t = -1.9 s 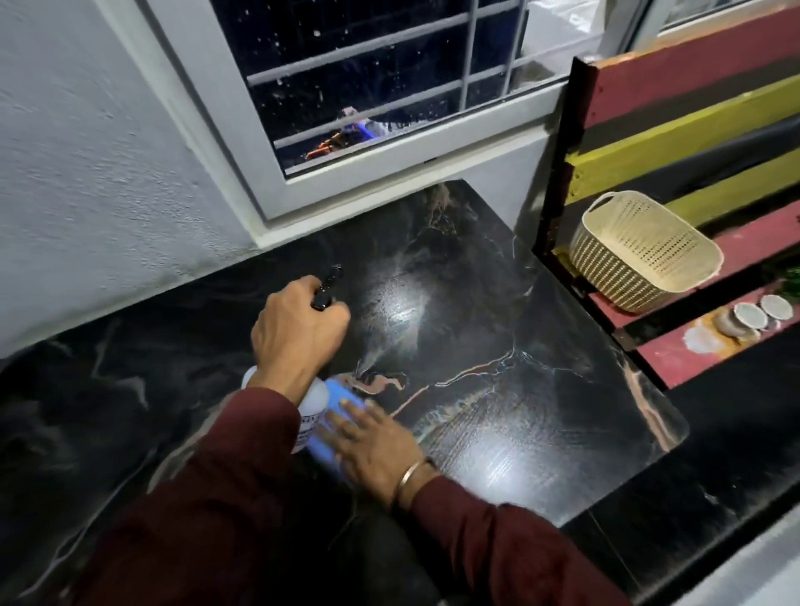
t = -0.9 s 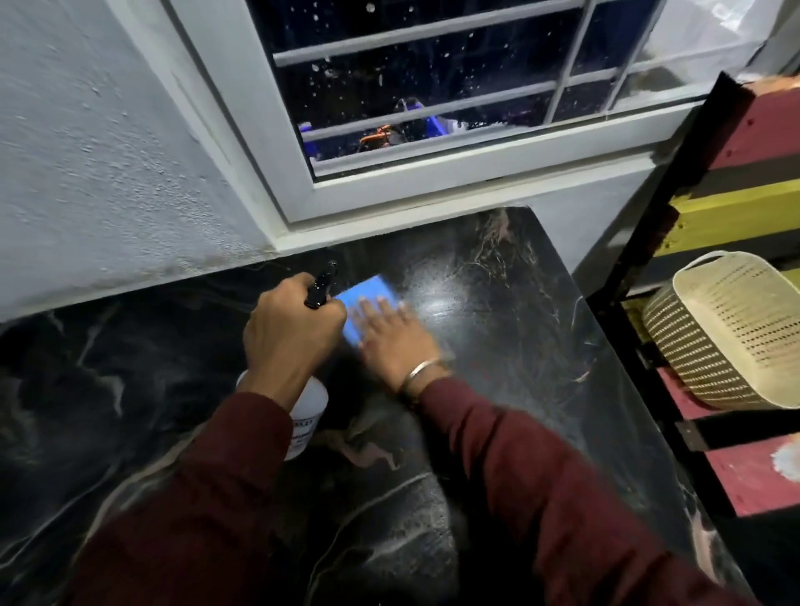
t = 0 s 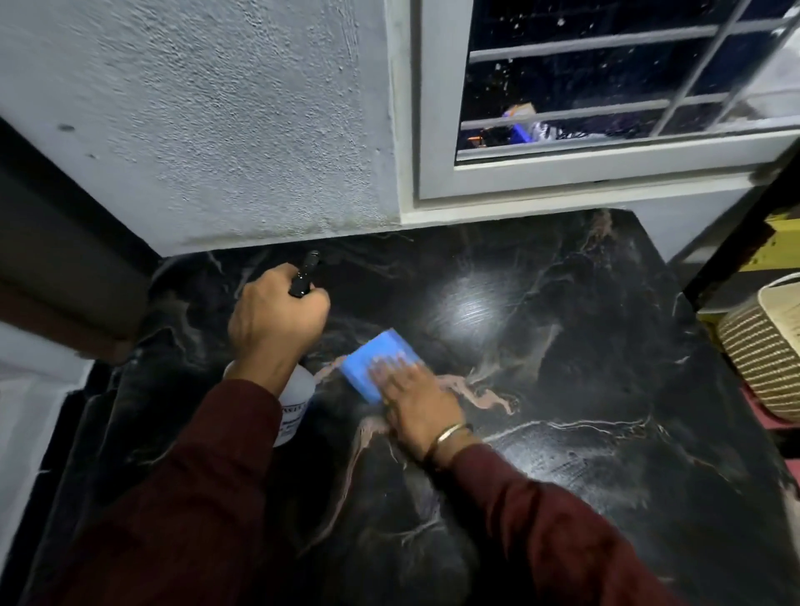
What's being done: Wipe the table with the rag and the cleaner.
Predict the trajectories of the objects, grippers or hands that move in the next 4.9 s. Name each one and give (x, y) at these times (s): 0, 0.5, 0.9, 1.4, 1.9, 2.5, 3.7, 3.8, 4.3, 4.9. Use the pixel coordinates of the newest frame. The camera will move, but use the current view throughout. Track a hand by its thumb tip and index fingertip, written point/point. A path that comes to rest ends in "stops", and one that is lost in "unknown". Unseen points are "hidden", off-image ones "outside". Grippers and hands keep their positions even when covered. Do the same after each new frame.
white spray bottle with black nozzle: (292, 394) (280, 400) (237, 402) (240, 437) (243, 513) (254, 532) (486, 554) (533, 558) (793, 575) outside
blue rag: (379, 362) (551, 323) (310, 306) (528, 362) (391, 457) outside (764, 519) outside outside outside
left hand: (311, 282)/(302, 295) (302, 293)/(294, 305) (253, 298)/(249, 308) (258, 320)/(250, 335) (270, 385)/(262, 401) (290, 399)/(280, 413) (545, 430)/(524, 437) (593, 433)/(571, 441) outside outside
right hand: (390, 415)/(380, 383) (523, 343)/(545, 321) (301, 346)/(300, 312) (506, 387)/(524, 365) (407, 508)/(397, 460) outside (761, 567)/(744, 505) (799, 576)/(777, 510) outside outside

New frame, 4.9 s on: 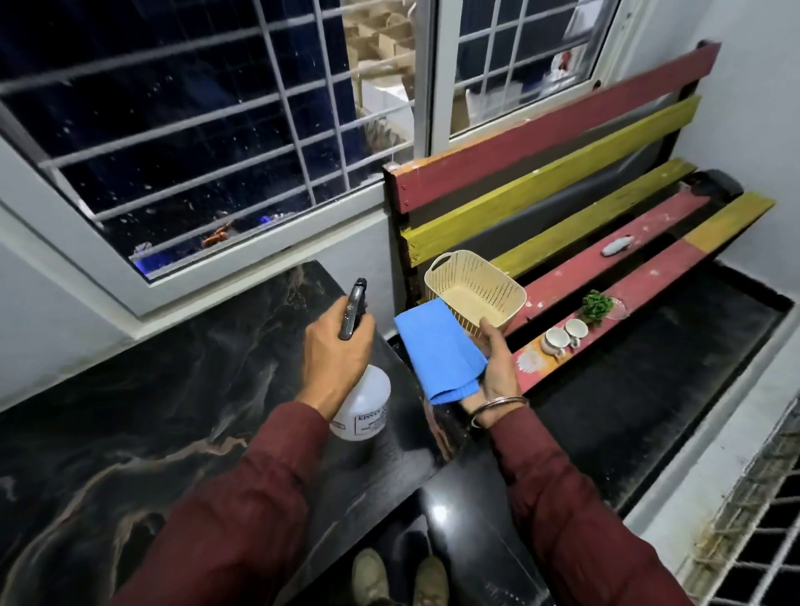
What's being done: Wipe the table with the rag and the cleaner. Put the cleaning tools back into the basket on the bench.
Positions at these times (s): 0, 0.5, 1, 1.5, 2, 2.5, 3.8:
white spray bottle with black nozzle: (361, 395) (380, 345) (472, 271) (504, 233) (464, 256) (462, 276) hidden
blue rag: (440, 350) (454, 306) (546, 263) (555, 243) (504, 268) (490, 289) (490, 306)
left hand: (368, 315)/(363, 329) (387, 263)/(372, 268) (478, 189)/(476, 197) (507, 202)/(497, 204) (466, 236)/(459, 234) (463, 259)/(457, 257) (492, 271)/(479, 240)
right hand: (472, 325)/(452, 333) (458, 305)/(462, 296) (552, 260)/(560, 256) (553, 241)/(554, 236) (510, 267)/(507, 266) (492, 288)/(493, 288) (510, 279)/(510, 248)

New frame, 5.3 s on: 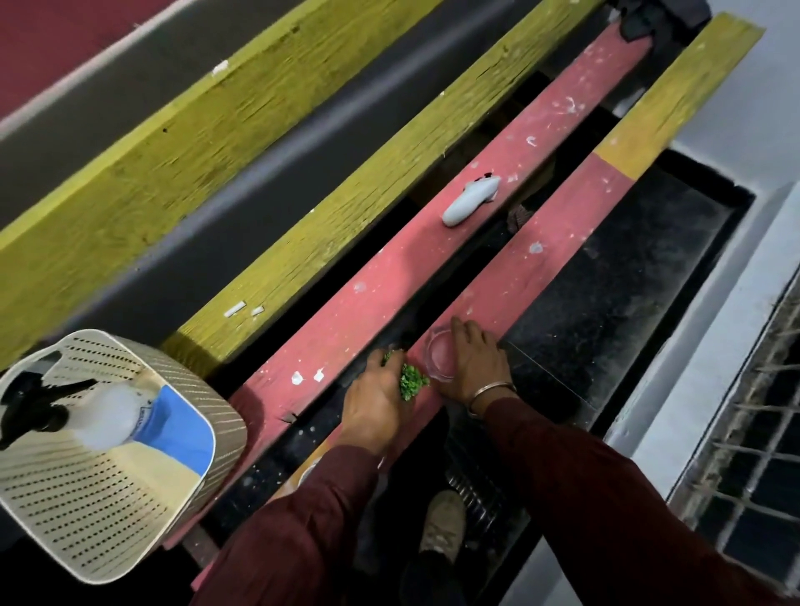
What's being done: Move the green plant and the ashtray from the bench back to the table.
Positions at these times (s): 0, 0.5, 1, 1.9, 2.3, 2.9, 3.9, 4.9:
small green potted plant: (408, 381) (361, 362) outside hidden hidden hidden outside outside
clear glass ashtray: (442, 354) (429, 338) (110, 398) hidden hidden hidden outside outside
left hand: (422, 391)/(403, 357) (384, 381)/(348, 343) outside unknown
right hand: (432, 380)/(457, 317) (418, 382)/(450, 295) (111, 506)/(144, 287) unknown

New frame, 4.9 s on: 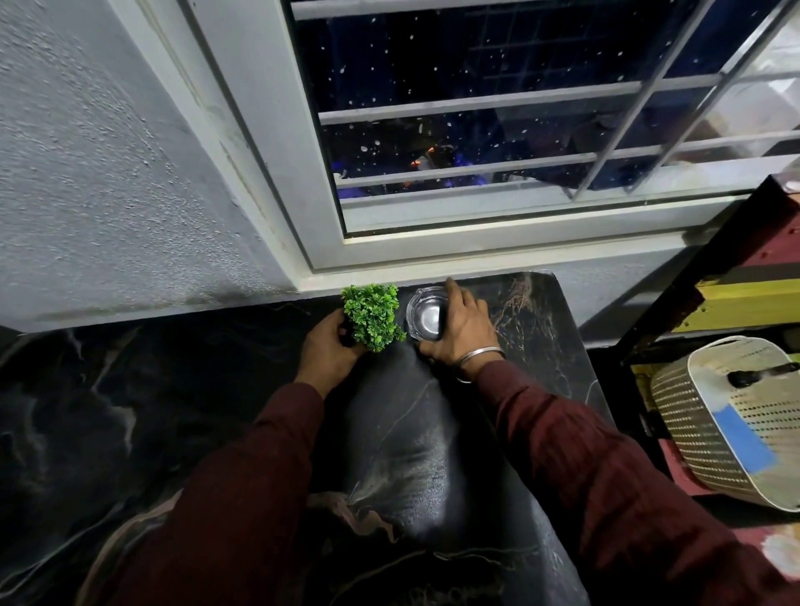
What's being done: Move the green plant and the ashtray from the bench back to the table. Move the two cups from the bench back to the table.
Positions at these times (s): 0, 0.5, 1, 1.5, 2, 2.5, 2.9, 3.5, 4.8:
small green potted plant: (371, 315) (375, 314) (380, 312) (386, 316) (359, 317) (355, 323) stops
left hand: (374, 345)/(362, 317) (381, 348)/(365, 317) (408, 340)/(366, 319) (388, 361)/(372, 298) (371, 349)/(354, 316) (373, 355)/(341, 317) (315, 371)/(307, 322) (444, 416)/(380, 318) outside
right hand: (419, 345)/(454, 278) (421, 355)/(445, 276) (421, 351)/(449, 275) (420, 352)/(449, 277) (413, 356)/(434, 286) (414, 358)/(437, 284) (421, 338)/(452, 273) (530, 394)/(593, 289) outside

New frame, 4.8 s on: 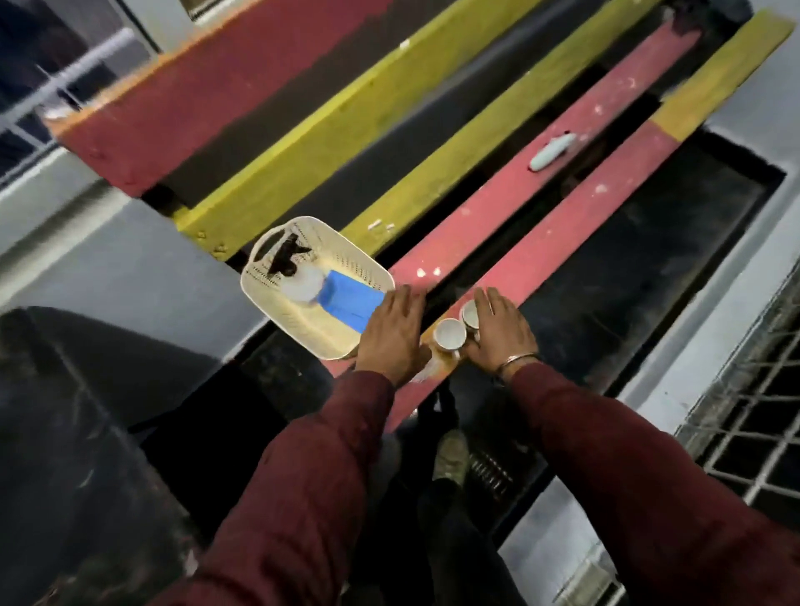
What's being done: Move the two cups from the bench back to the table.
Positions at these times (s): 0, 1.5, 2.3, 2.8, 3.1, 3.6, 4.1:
small white cup: (449, 335) outside outside outside outside outside outside
small white cup: (472, 315) outside outside outside outside outside outside
left hand: (418, 355)/(414, 309) outside outside outside outside outside outside
right hand: (467, 342)/(482, 289) outside outside outside outside outside outside

